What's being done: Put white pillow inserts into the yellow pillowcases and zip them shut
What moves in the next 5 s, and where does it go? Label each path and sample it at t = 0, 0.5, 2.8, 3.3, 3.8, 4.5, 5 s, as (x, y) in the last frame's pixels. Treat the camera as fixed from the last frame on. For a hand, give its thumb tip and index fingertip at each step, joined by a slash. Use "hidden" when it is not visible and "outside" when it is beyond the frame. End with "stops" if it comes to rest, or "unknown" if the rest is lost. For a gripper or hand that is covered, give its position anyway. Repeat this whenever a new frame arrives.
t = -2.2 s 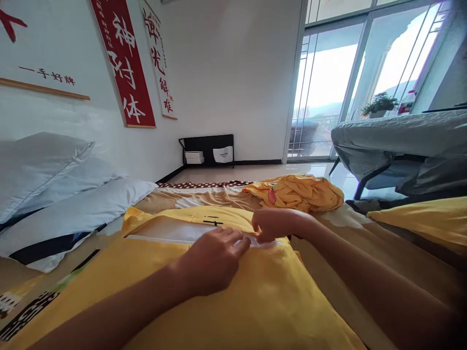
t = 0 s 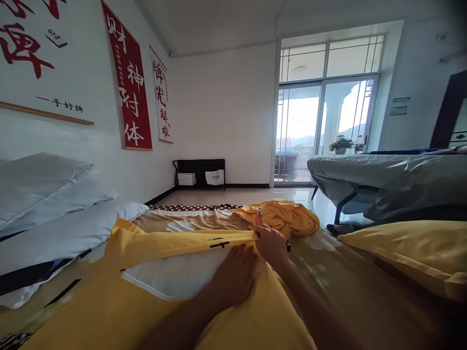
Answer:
yellow pillowcase: (179, 306) (181, 307) (200, 302) (202, 300) (186, 294) (204, 284) (207, 284)
white pillow insert: (179, 272) (189, 274) hidden hidden (176, 262) (207, 270) (205, 246)
left hand: (253, 276)/(259, 263) (261, 254)/(265, 252) unknown
right hand: (261, 237)/(255, 239) (270, 241)/(263, 241) (274, 250)/(267, 246) (267, 241)/(265, 242) (263, 238)/(262, 249) (264, 227)/(267, 229) (260, 229)/(258, 228)

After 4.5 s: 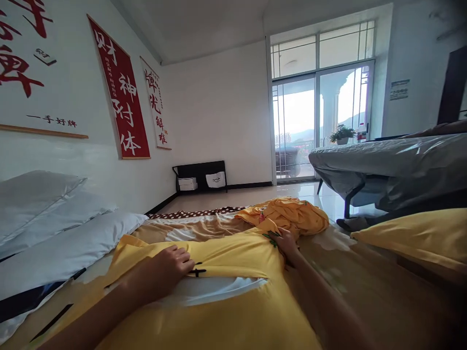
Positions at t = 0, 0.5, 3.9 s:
yellow pillowcase: (201, 306) (204, 306) (158, 293)
white pillow insert: (204, 289) (201, 260) (170, 342)
left hand: (176, 266)/(182, 276) (185, 298)/(194, 274) outside/(324, 337)
right hand: (267, 232)/(271, 234) (261, 236)/(260, 234) outside

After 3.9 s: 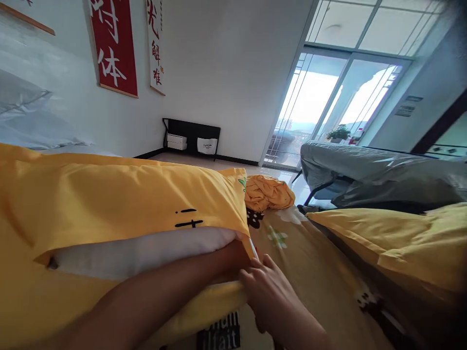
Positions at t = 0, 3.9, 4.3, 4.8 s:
yellow pillowcase: (139, 219) (126, 259) (155, 246) (155, 247)
white pillow insert: (146, 253) hidden (171, 197) (162, 203)
right hand: (249, 292)/(242, 288) (236, 251)/(231, 254) (245, 231)/(235, 240) (246, 239)/(247, 247)

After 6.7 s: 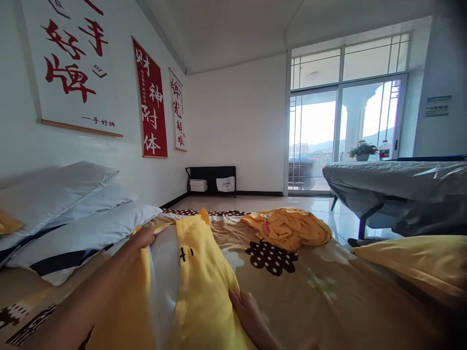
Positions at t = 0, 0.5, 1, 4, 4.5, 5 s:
yellow pillowcase: (186, 287) (185, 282) (191, 290) (186, 301) (186, 300) (191, 305)
white pillow insert: (164, 277) (188, 231) (190, 272) hidden hidden (185, 277)
right hand: (227, 288)/(226, 306) (213, 287)/(213, 262) unknown

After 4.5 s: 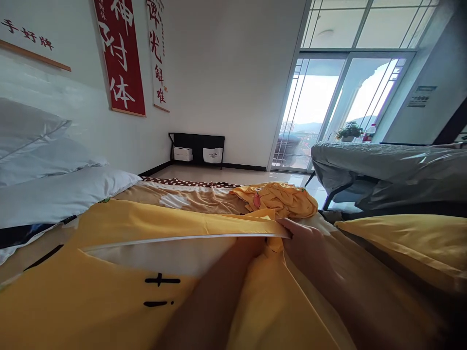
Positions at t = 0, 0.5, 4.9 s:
yellow pillowcase: (175, 287) (181, 285) (192, 270)
white pillow insert: hidden (172, 254) (187, 243)

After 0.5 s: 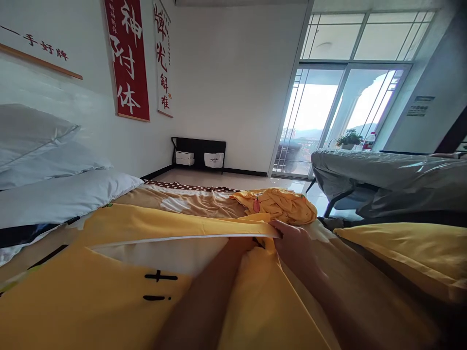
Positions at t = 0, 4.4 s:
yellow pillowcase: (179, 287) (190, 272)
white pillow insert: (171, 256) (186, 245)
left hand: (260, 238)/(262, 224) (158, 228)/(160, 231)

